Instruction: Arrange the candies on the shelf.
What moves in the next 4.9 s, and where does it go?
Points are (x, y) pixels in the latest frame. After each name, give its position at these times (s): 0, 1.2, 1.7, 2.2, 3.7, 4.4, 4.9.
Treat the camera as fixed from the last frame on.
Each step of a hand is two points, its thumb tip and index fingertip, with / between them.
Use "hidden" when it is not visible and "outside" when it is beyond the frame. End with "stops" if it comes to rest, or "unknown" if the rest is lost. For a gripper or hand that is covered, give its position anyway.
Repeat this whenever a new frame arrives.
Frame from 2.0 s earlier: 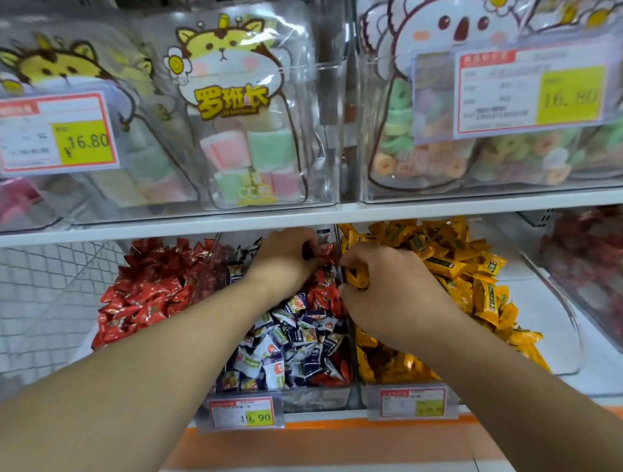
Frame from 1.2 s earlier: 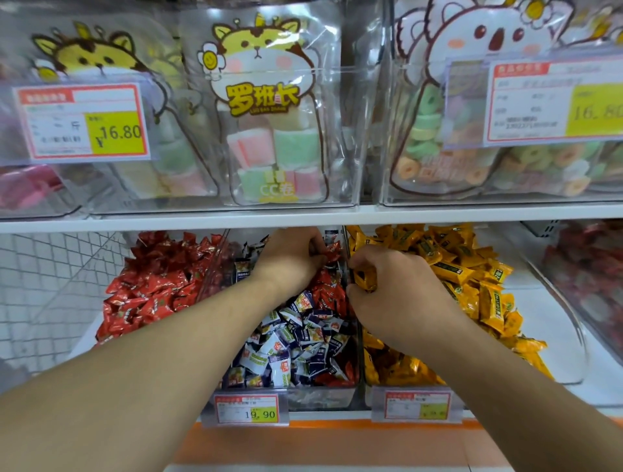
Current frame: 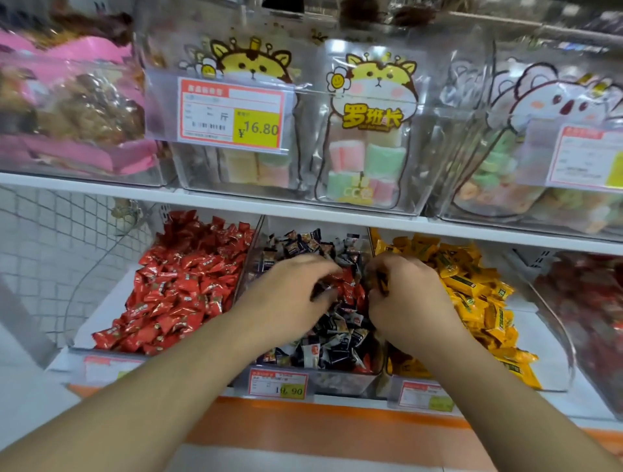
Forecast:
red wrapped candy: (342, 281) (351, 279) (340, 277) (173, 258) hidden hidden hidden
red wrapped candy: hidden hidden hidden hidden (341, 287) (317, 272) (251, 287)
left hand: (341, 288)/(347, 263) (344, 291)/(345, 287) (334, 274)/(337, 268) (191, 262)/(192, 244) (328, 279)/(341, 273) (314, 268)/(314, 252) (242, 277)/(242, 265)
right hand: (380, 290)/(369, 273) (377, 288)/(379, 261) (346, 283)/(342, 265) (276, 279)/(279, 288) (380, 284)/(379, 266) (365, 279)/(363, 248) (270, 272)/(270, 270)

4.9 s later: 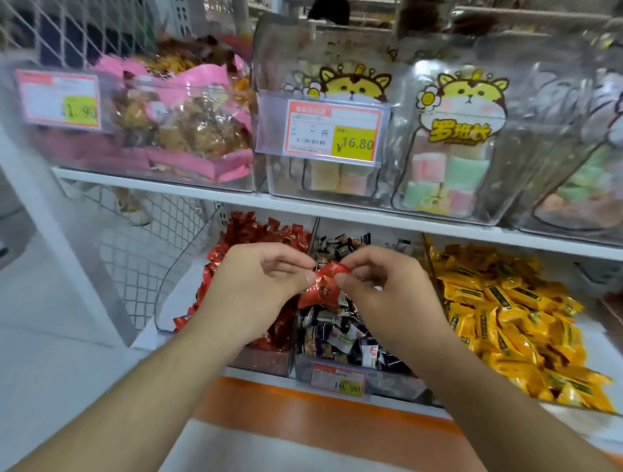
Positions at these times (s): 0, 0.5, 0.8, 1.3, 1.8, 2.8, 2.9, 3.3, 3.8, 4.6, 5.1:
red wrapped candy: hidden hidden hidden hidden hidden (404, 295) (404, 295) (396, 295) (401, 278) hidden hidden
left hand: (313, 277)/(315, 266) (233, 249)/(243, 246) (275, 256)/(286, 245) (375, 272)/(377, 265) (370, 271)/(377, 264) (379, 280)/(387, 261) (392, 285)/(400, 266) (392, 299)/(402, 284) (400, 282)/(401, 272) (324, 268)/(329, 245) (372, 304)/(378, 297)
right hand: (339, 273)/(340, 272) (304, 250)/(294, 242) (401, 266)/(386, 250) (433, 286)/(419, 263) (442, 288)/(423, 269) (432, 288)/(431, 258) (432, 288)/(433, 259) (436, 287)/(438, 257) (434, 286)/(435, 260) (437, 289)/(427, 275) (442, 290)/(431, 278)

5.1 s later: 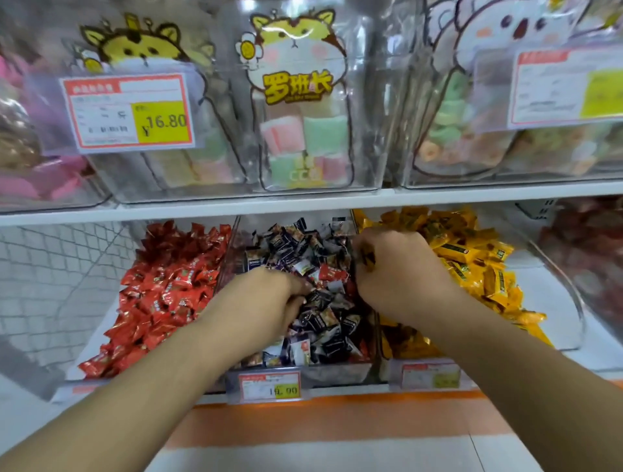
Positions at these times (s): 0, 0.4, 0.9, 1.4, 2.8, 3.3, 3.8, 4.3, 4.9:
red wrapped candy: (332, 274) (332, 274) (332, 274) (332, 274) (332, 274) (337, 273) (302, 275) hidden hidden
red wrapped candy: hidden hidden hidden hidden hidden hidden hidden (318, 284) (329, 277)
left hand: (300, 295)/(310, 285) (307, 289)/(307, 301) (313, 286)/(314, 273) (311, 289)/(323, 280) (216, 267)/(222, 245) (322, 277)/(340, 261) (297, 283)/(306, 268) (232, 287)/(235, 258) (347, 280)/(353, 279)
right hand: (367, 265)/(355, 254) (368, 263)/(357, 253) (367, 266)/(359, 252) (364, 266)/(356, 248) (361, 266)/(353, 261) (363, 261)/(357, 248) (359, 263)/(356, 243) (359, 270)/(351, 241) (362, 271)/(353, 232)

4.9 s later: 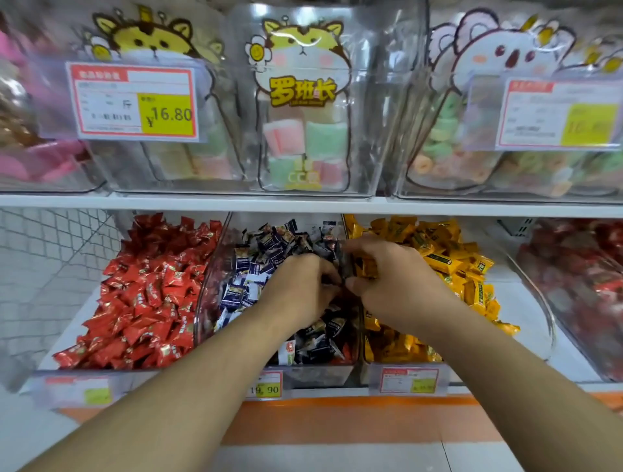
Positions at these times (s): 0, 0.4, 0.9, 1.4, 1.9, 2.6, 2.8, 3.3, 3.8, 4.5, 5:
red wrapped candy: hidden hidden hidden hidden hidden (253, 299) (253, 299) (253, 299) (255, 298) (237, 285) (91, 283)
left hand: (335, 283)/(340, 283) (318, 265)/(325, 271) (160, 271)/(168, 243) (222, 309)/(218, 250) (221, 311)/(221, 272) (229, 316)/(226, 279) (229, 311)/(226, 278) (228, 314)/(224, 286) (226, 313)/(223, 287) (225, 296)/(234, 272) (167, 270)/(159, 268)
right hand: (350, 275)/(343, 237) (349, 274)/(344, 237) (354, 285)/(338, 257) (246, 336)/(219, 284) (282, 263)/(273, 235) (313, 290)/(302, 292) (277, 311)/(260, 299) (290, 300)/(267, 266) (292, 292)/(274, 280) (287, 272)/(274, 260) (232, 274)/(227, 263)

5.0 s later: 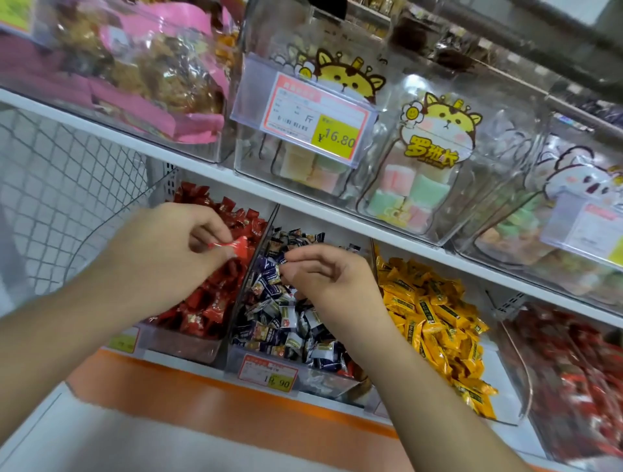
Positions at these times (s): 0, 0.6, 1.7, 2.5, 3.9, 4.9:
red wrapped candy: hidden hidden (256, 296) (258, 268) hidden hidden
left hand: (237, 249)/(233, 245) (255, 289)/(270, 244) (256, 287)/(270, 249) (267, 277)/(270, 257) (250, 301)/(268, 249) (254, 298)/(271, 253)
right hand: (291, 270)/(289, 259) (260, 327)/(251, 296) (268, 302)/(254, 293) (264, 276)/(267, 264) (315, 311)/(306, 259) (343, 309)/(329, 272)

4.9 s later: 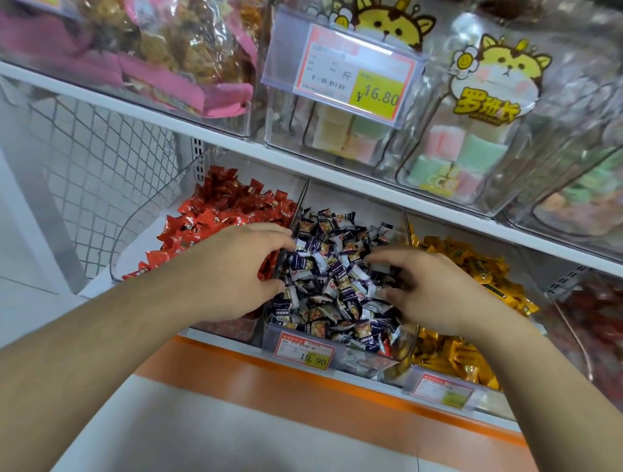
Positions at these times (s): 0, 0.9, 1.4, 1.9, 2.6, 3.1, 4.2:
left hand: (288, 277)/(303, 232) (369, 307)/(372, 284) (386, 330)/(397, 306) (326, 277)/(339, 281) (372, 321)/(387, 287) (380, 316)/(381, 313) (302, 236)/(316, 222)
right hand: (378, 288)/(363, 251) (406, 320)/(400, 266) (406, 321)/(399, 264) (405, 322)/(398, 267) (406, 321)/(397, 268) (406, 322)/(396, 268) (398, 307)/(392, 257)

